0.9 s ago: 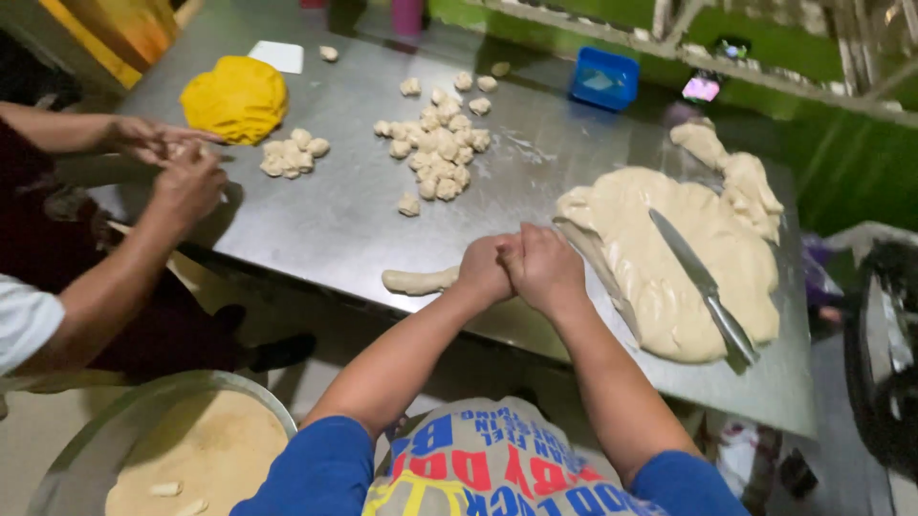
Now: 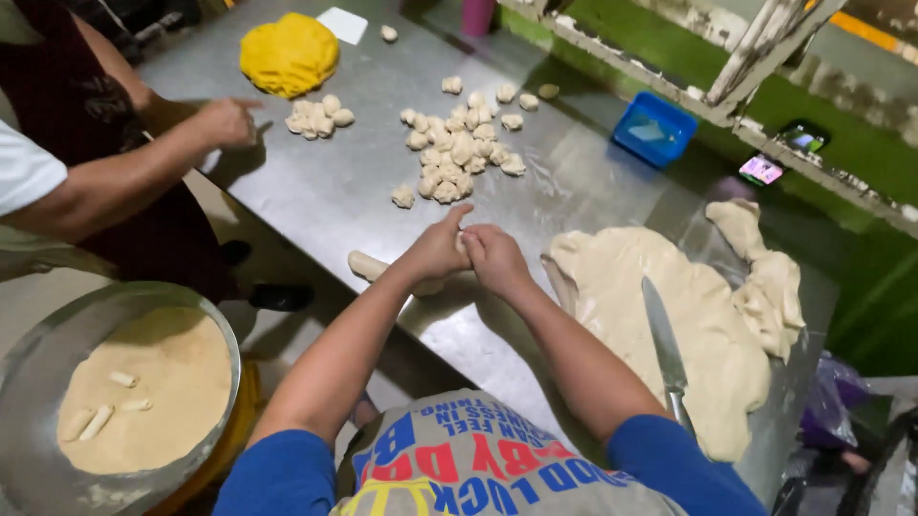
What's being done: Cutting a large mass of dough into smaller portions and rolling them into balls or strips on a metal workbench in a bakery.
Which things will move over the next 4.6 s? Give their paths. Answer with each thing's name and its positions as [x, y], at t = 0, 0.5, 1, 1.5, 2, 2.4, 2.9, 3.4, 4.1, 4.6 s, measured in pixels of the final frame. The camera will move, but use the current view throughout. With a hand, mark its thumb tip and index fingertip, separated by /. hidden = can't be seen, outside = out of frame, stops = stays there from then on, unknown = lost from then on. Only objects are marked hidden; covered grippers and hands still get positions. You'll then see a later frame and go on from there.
long strip of dough: [390, 272] [365, 263] [393, 254] [383, 270] [360, 260] [392, 266] [377, 267] [371, 260] [382, 259] [363, 252]
left hand: [475, 262]/[472, 212] [470, 249]/[464, 254] [447, 230]/[431, 213] [474, 250]/[464, 258] [456, 238]/[448, 227] [456, 260]/[468, 247] [459, 255]/[453, 265] [468, 264]/[464, 224] [458, 248]/[453, 249] [439, 249]/[439, 211]
right hand: [460, 235]/[458, 229] [444, 215]/[468, 247] [466, 209]/[469, 189] [463, 227]/[463, 243] [446, 257]/[458, 245] [458, 248]/[455, 236] [448, 269]/[450, 282] [463, 246]/[466, 233] [433, 282]/[433, 290] [462, 218]/[461, 217]

